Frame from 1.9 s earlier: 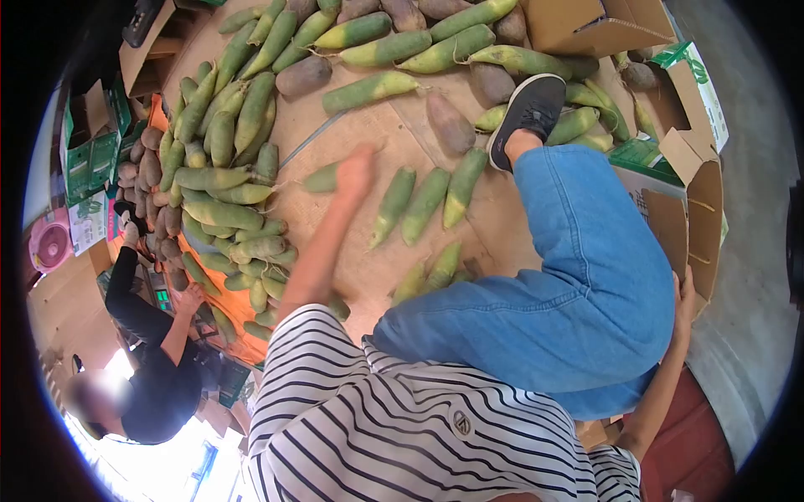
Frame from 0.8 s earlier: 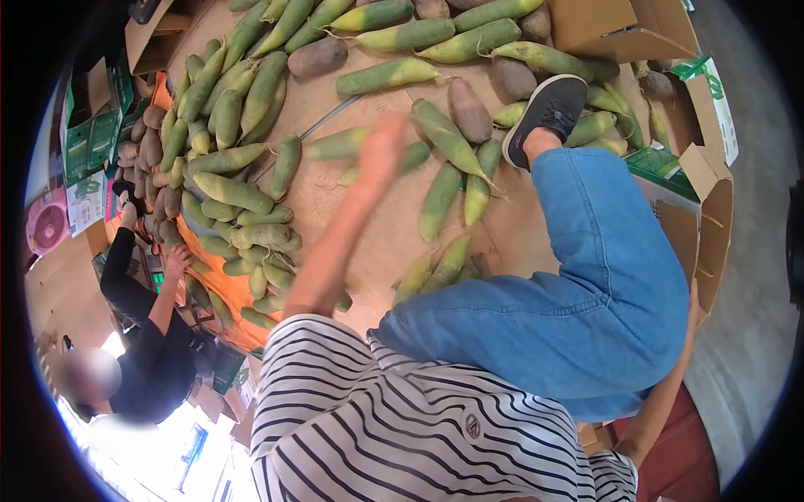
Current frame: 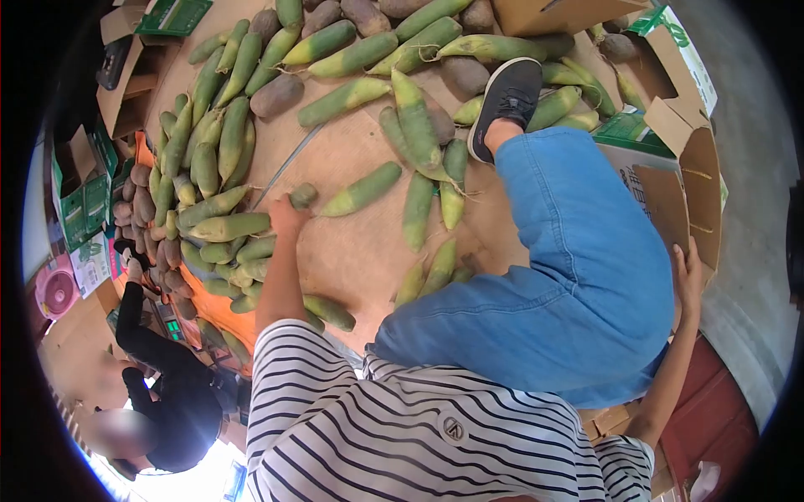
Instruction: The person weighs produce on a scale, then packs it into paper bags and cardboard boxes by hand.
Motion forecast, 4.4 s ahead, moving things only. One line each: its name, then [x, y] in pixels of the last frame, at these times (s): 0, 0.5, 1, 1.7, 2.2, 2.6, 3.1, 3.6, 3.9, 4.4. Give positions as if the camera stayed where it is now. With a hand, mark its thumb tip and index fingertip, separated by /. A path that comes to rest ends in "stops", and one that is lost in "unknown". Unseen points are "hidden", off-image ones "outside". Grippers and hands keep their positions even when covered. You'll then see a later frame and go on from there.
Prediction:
green radish: [362, 190] [362, 190] [362, 190] [362, 190] [362, 190] [362, 190] [362, 190] [399, 197] [423, 183] [772, 371]
green radish: [416, 122] [416, 122] [414, 117] [412, 111] [423, 122] [704, 152] [672, 220] stops
green radish: [299, 197] [393, 185] [628, 134] [658, 186] [663, 198] [663, 198] hidden hidden hidden hidden
cardboard box with yellow rope handles: [676, 201] [676, 207] [689, 221] [688, 216] [697, 226] [699, 235] [692, 218] [681, 209] [691, 220] [696, 234]
left hand: [309, 212]/[290, 197] [407, 198]/[392, 193] [686, 203]/[693, 162] [450, 118]/[420, 106] [448, 146]/[447, 149] [720, 229]/[750, 200] [426, 170]/[417, 140] [409, 201]/[387, 195] [425, 185]/[412, 170] [739, 249]/[767, 236]
right hand: [678, 246]/[680, 234] [678, 250]/[681, 235] [677, 259]/[683, 253] [675, 265]/[679, 256] [674, 264]/[679, 260] [670, 264]/[676, 259] [670, 260]/[675, 255] [672, 259]/[675, 248] [673, 260]/[679, 245] [672, 263]/[678, 253]

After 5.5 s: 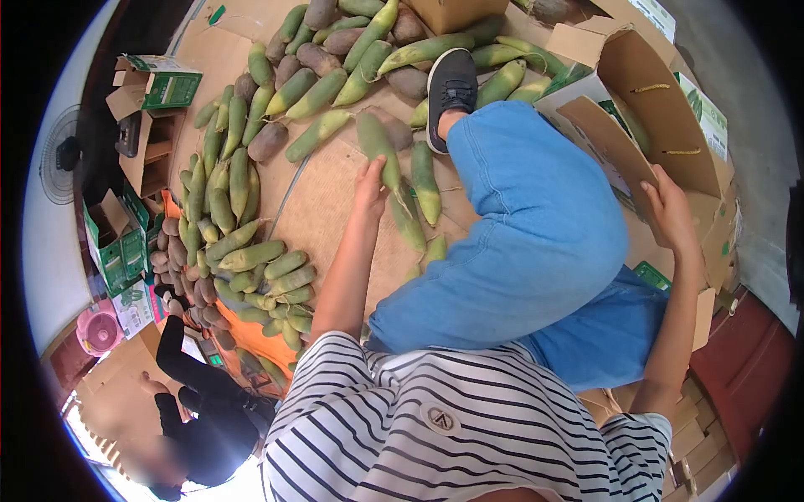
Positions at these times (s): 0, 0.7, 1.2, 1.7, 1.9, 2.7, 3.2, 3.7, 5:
green radish: [379, 151] hidden hidden [626, 117] [626, 117] [626, 117] [626, 117] [626, 117] hidden
green radish: [407, 220] [407, 220] [407, 207] [438, 46] [750, 109] hidden hidden [644, 138] hidden
green radish: [318, 134] [318, 134] [318, 134] [318, 134] [318, 134] [323, 129] [363, 182] [384, 171] [628, 126]
cardboard box with yellow rope handles: [638, 125] [635, 133] [635, 131] [655, 132] [674, 156] [636, 124] [640, 126] [660, 147] [641, 134]
left hand: [386, 158]/[383, 156] [487, 97]/[471, 64] [420, 219]/[401, 222] [472, 84]/[448, 47] [703, 135]/[699, 66] [319, 142]/[309, 126] [365, 193]/[349, 175] [405, 172]/[384, 155] [441, 194]/[416, 192]
right hand: [648, 183]/[650, 170] [646, 186]/[648, 170] [645, 183]/[645, 169] [647, 188]/[653, 169] [647, 188]/[653, 167] [644, 179]/[646, 170] [642, 181]/[645, 165] [665, 214]/[674, 201] [656, 205]/[664, 200]

